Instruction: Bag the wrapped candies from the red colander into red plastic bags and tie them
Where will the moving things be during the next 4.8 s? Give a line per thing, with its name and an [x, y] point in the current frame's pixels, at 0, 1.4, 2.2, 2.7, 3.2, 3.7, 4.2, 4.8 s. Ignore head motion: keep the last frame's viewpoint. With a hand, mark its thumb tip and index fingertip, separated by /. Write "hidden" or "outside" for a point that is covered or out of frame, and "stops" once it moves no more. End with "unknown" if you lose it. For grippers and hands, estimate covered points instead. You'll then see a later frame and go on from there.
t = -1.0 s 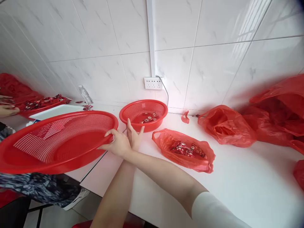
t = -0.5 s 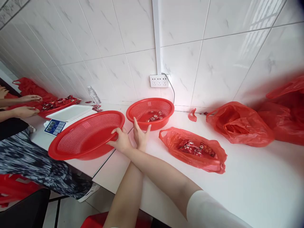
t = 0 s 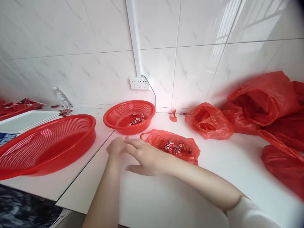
red plastic bag with candies: [173, 146] [192, 148] [188, 154] [188, 151] [183, 143] [171, 144] [191, 145] [198, 137]
right hand: [127, 171]/[121, 156] [206, 121]/[203, 99] [197, 138]/[189, 126] [196, 121]/[202, 118] [189, 134]/[188, 130] [182, 123]/[176, 115] [200, 108]/[200, 124] [227, 100]/[230, 117]

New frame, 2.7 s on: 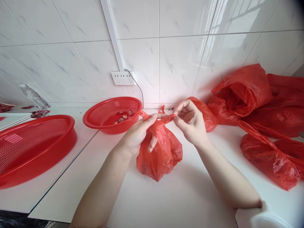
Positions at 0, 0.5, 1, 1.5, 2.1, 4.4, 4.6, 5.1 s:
red plastic bag with candies: [159, 151] [153, 143] [140, 145] [161, 145] [172, 135] outside outside outside
left hand: [157, 115]/[169, 119] [150, 115]/[154, 122] [147, 114]/[156, 117] [143, 114]/[151, 115] [138, 122]/[136, 130] [145, 133]/[145, 131] [148, 135]/[148, 133] [148, 135]/[147, 133]
right hand: [173, 117]/[178, 114] [166, 132]/[164, 128] [160, 120]/[155, 112] [177, 104]/[178, 120] [205, 95]/[209, 111] outside outside [220, 107]/[213, 104]

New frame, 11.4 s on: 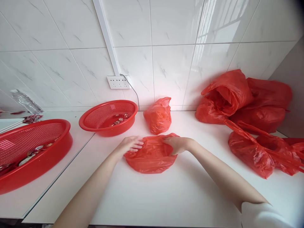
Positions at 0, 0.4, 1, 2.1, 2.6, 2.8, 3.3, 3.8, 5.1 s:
red plastic colander: [109, 117] [108, 116] [119, 106] [140, 103] [143, 102] [150, 104] [150, 102] [138, 101] [145, 106]
crumpled empty red plastic bag: [158, 116] [158, 116] [175, 108] [179, 109] stops
red polka-dot wrapped candy: hidden hidden hidden [150, 130] [145, 155] stops
red and white wrapped candies: hidden hidden [139, 125] [139, 125] [139, 125] [144, 128] [151, 127] [149, 140] [145, 153]
left hand: [140, 137]/[143, 140] [120, 125]/[125, 126] [120, 133]/[121, 131] [134, 135]/[136, 134] [136, 136]/[137, 132] [140, 137]/[140, 131] [139, 136]/[140, 132] [135, 134]/[136, 133] [137, 136]/[137, 136]
right hand: [171, 154]/[162, 145] [148, 129]/[146, 127] [175, 114]/[174, 113] [154, 135]/[150, 136] [148, 142]/[146, 144] [146, 134]/[145, 126] [152, 129]/[149, 121] [147, 141]/[142, 136] [151, 138]/[147, 135]

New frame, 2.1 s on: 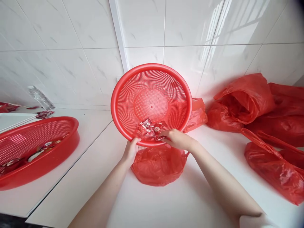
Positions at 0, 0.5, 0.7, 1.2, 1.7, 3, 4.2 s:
red plastic colander: [152, 105] [155, 105] [162, 107] [163, 105] [149, 104] [156, 109] [155, 110]
red polka-dot wrapped candy: [161, 136] [156, 165] stops
red and white wrapped candies: [146, 129] [146, 129] [152, 132] [160, 131] [157, 146] [154, 160] [154, 160]
dark red wrapped candy: hidden hidden hidden hidden [149, 130] [149, 130] [153, 136]
left hand: [142, 139]/[143, 138] [143, 140]/[145, 136] [147, 142]/[147, 134] [146, 141]/[148, 136] [142, 138]/[143, 136] stops
right hand: [163, 140]/[158, 141] [156, 148]/[154, 150] [154, 139]/[154, 130] [160, 134]/[157, 124] [156, 147]/[150, 141] [159, 143]/[155, 139] [161, 139]/[160, 140]

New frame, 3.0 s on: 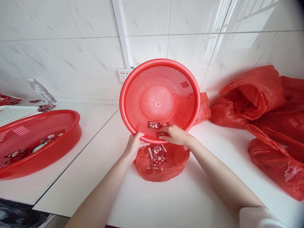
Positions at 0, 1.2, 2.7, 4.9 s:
red plastic colander: [159, 101] [158, 102] [143, 105] outside
dark red wrapped candy: [153, 125] [155, 130] [157, 149] [157, 149]
left hand: [145, 133]/[145, 133] [144, 133]/[145, 133] [133, 129]/[135, 128] unknown
right hand: [160, 137]/[156, 133] [163, 133]/[162, 134] [167, 136]/[156, 133] [59, 173]/[76, 149]

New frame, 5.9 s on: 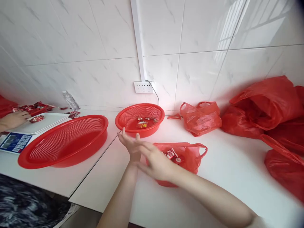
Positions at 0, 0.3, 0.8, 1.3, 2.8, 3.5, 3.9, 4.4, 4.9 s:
red plastic bag: [180, 161] [180, 161] [183, 145] [190, 131] [188, 137] [183, 126] [189, 132] [206, 146] [226, 150]
left hand: [143, 137]/[138, 129] [156, 161]/[155, 155] [154, 125]/[154, 127] [187, 118]/[190, 122] [178, 121]/[183, 127] [173, 115]/[180, 115] [167, 116]/[167, 125] [177, 133]/[176, 128] [174, 129]/[171, 125]
right hand: [136, 164]/[131, 152] [195, 150]/[193, 139] [211, 121]/[209, 120] [194, 121]/[188, 113] [184, 121]/[178, 117] [196, 110]/[196, 111] [200, 109]/[200, 112] [221, 126]/[221, 124] [237, 150]/[222, 143]

